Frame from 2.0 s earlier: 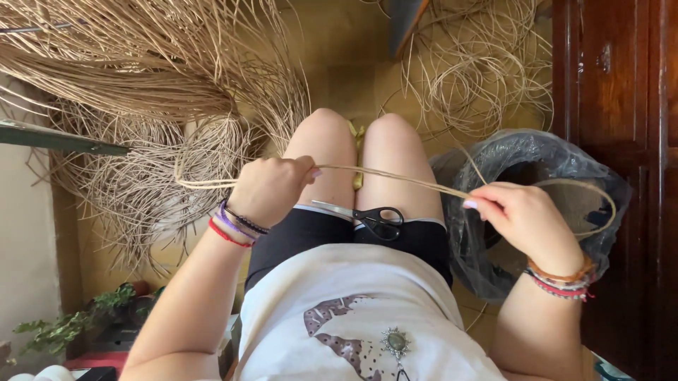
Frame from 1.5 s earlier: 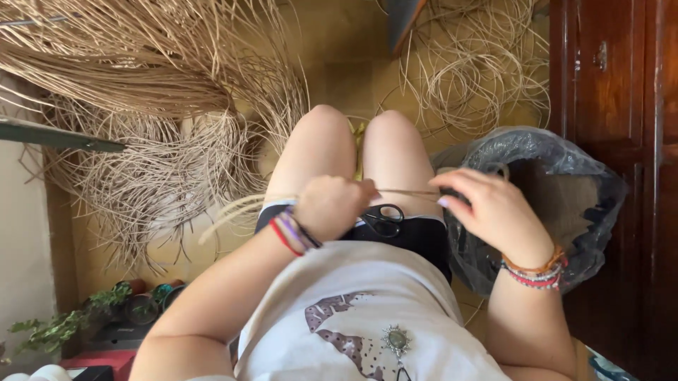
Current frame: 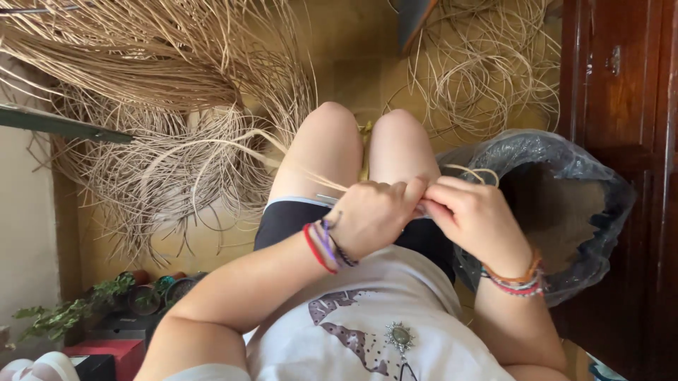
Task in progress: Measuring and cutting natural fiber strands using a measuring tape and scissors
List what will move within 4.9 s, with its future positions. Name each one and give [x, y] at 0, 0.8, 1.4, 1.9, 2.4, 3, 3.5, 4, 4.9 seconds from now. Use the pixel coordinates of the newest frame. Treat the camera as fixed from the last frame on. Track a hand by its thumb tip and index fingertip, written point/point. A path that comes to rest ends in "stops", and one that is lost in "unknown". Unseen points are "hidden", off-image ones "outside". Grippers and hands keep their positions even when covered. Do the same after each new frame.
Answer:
bunch of tan fiber strands: [408, 199] [404, 165] [403, 172] [414, 192] [412, 198] [396, 181] [394, 201] [388, 200] [363, 174]
left hand: [423, 206]/[421, 179] [320, 166]/[338, 151] [339, 171]/[329, 177] [390, 201]/[395, 196] [401, 201]/[396, 204] [356, 188]/[349, 184] [379, 207]/[370, 202] [392, 216]/[403, 165] [359, 182]/[358, 182]
right hand: [425, 200]/[435, 209] [494, 191]/[494, 187] [480, 196]/[480, 190] [439, 193]/[434, 195] [422, 197]/[417, 198] [447, 188]/[440, 190] [417, 202]/[414, 204] [406, 204]/[406, 206] [398, 209]/[395, 193]

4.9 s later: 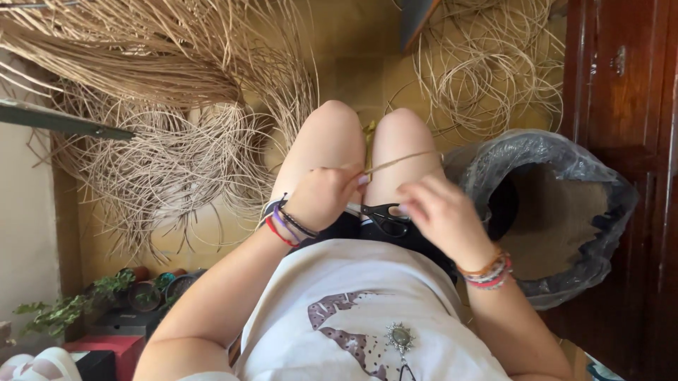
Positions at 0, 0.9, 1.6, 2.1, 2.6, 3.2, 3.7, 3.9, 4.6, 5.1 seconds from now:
black-handled scissors: [373, 214] [406, 190] [423, 198] [360, 226] [366, 228] stops
bunch of tan fiber strands: [366, 173] [368, 183] [381, 179] [367, 157] [385, 140] [418, 177] [505, 222] [505, 209] [439, 178] [476, 139]
left hand: [362, 181]/[361, 181] [362, 187]/[353, 191] [380, 204]/[373, 222] [356, 168]/[354, 191] [381, 155]/[392, 168] [415, 183]/[419, 194] [493, 220]/[493, 220] [495, 208]/[493, 209] [442, 178]/[434, 174] [411, 188]/[402, 190]
right hand: [401, 208]/[399, 193] [399, 233]/[393, 191] [418, 231]/[412, 222] [385, 228]/[384, 222] [404, 171]/[392, 184] [447, 174]/[433, 176] [530, 225]/[518, 219] [513, 214]/[514, 207] [443, 191]/[455, 158] [487, 155]/[472, 166]

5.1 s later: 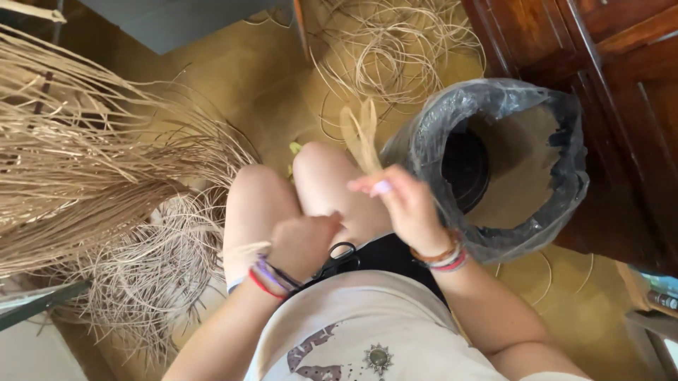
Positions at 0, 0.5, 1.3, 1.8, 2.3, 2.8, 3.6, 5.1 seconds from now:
black-handled scissors: [331, 265] [331, 265] [331, 265] [331, 265] [331, 265] [331, 265] [331, 265] [440, 137]
yellow measuring tape: [295, 149] [295, 149] [295, 149] [296, 168] [341, 187] [350, 164] [434, 196] [431, 168]
bunch of tan fiber strands: [366, 159] [323, 143] [314, 216] [305, 207] [310, 213] [261, 188] [369, 196] [470, 121]
left hand: [335, 226]/[330, 230] [284, 162]/[284, 128] [322, 227]/[310, 215] [295, 208]/[300, 215] [318, 210]/[323, 200] [247, 198]/[253, 184] [370, 203]/[388, 161] [452, 123]/[446, 125]
right hand: [373, 178]/[366, 193] [387, 191]/[384, 200] [334, 276]/[326, 257] [338, 249]/[326, 232] [323, 209]/[309, 175] [427, 125]/[427, 126] [435, 188]/[437, 191] [449, 149]/[453, 142]

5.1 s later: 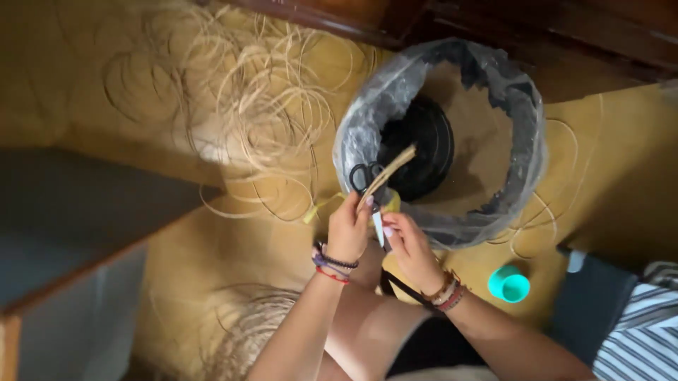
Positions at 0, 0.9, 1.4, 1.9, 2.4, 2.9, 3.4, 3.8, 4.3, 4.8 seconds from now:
black-handled scissors: [371, 197] [380, 155] [381, 157] [387, 149] [381, 155] [303, 248] outside outside [387, 294] [342, 306]
bunch of tan fiber strands: [379, 180] [384, 157] [388, 154] [390, 150] [396, 162] [313, 281] outside outside [405, 324] [357, 334]
single tan fiber strand: hidden [420, 82] [420, 82] [419, 85] [530, 48] [472, 109] [421, 243] outside outside outside
left hand: [368, 203]/[365, 201] [387, 148]/[378, 147] [395, 144]/[387, 145] [395, 139]/[386, 139] [408, 159]/[404, 157] [316, 267]/[320, 257] outside outside [421, 336]/[387, 319] [384, 339]/[337, 320]
right hand: [389, 229]/[385, 214] [365, 149]/[371, 133] [350, 139]/[357, 137] [375, 138]/[380, 129] [444, 149]/[441, 131] [389, 237]/[383, 244] [500, 182]/[480, 155] [502, 337]/[490, 341] outside outside

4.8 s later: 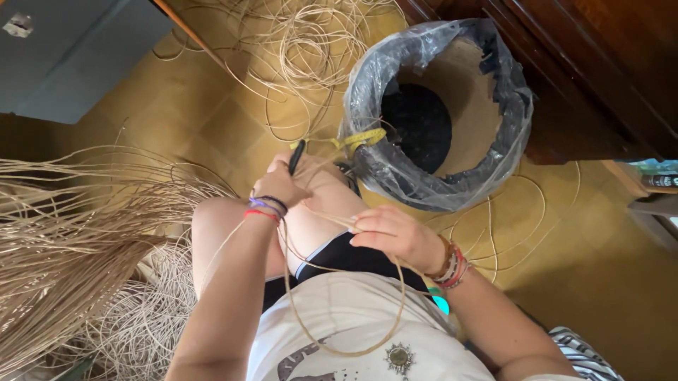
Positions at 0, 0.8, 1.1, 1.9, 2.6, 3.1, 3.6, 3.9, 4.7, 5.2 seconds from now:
black-handled scissors: [297, 159] [306, 121] [334, 120] [352, 163] [303, 162] [285, 293] [272, 309] stops
bunch of tan fiber strands: [297, 182] [299, 133] [327, 141] [353, 171] [284, 173] [268, 294] [233, 258] [258, 239] [238, 228] [190, 237]
single tan fiber strand: [355, 352] [429, 129] [441, 127] [453, 103] [380, 107] [345, 178] [318, 191] [286, 226] [286, 223] [297, 234]
left hand: [317, 194]/[287, 165] [323, 136]/[314, 157] [347, 136]/[350, 147] [371, 172]/[364, 175] [297, 182]/[295, 187] [284, 304]/[284, 283] [243, 255]/[255, 261] [271, 233]/[286, 245] [249, 239]/[265, 243] [194, 237]/[216, 210]
right hand: [374, 247]/[353, 242] [505, 153]/[459, 147] [504, 131]/[450, 146] [366, 62]/[360, 76] [338, 142]/[324, 134] [301, 270]/[294, 248] [297, 223]/[292, 235] [237, 233]/[231, 238] [246, 233]/[239, 241] [285, 243]/[288, 245]

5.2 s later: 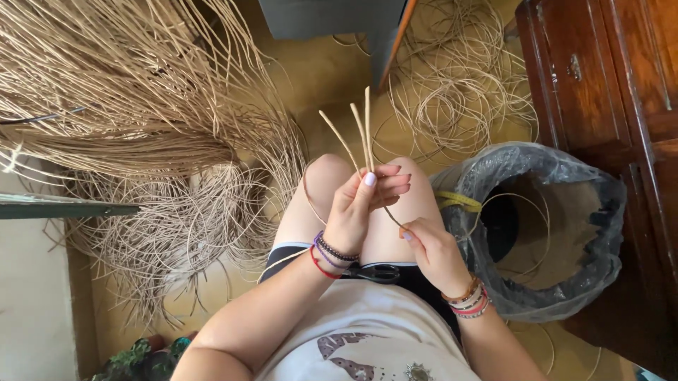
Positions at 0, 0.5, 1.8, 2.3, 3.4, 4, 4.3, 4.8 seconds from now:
bunch of tan fiber strands: [362, 173] [406, 203] [385, 200] [385, 200] [373, 200] [385, 213] [357, 186] [374, 191]
single tan fiber strand: [471, 228] [501, 186] [513, 176] [505, 175] [407, 179] [409, 181] [407, 169] [410, 168]
left hand: [370, 175]/[394, 168] [415, 217]/[421, 238] [405, 200]/[414, 189] [408, 207]/[402, 207] [357, 210]/[353, 198] [382, 211]/[379, 186] [294, 193]/[285, 198] [310, 193]/[326, 184]
right hand: [406, 231]/[400, 234] [415, 209]/[403, 203] [404, 203]/[399, 205] [399, 211]/[400, 235] [438, 191]/[445, 195] [435, 213]/[443, 214] [489, 216]/[497, 217] [494, 217]/[501, 217]

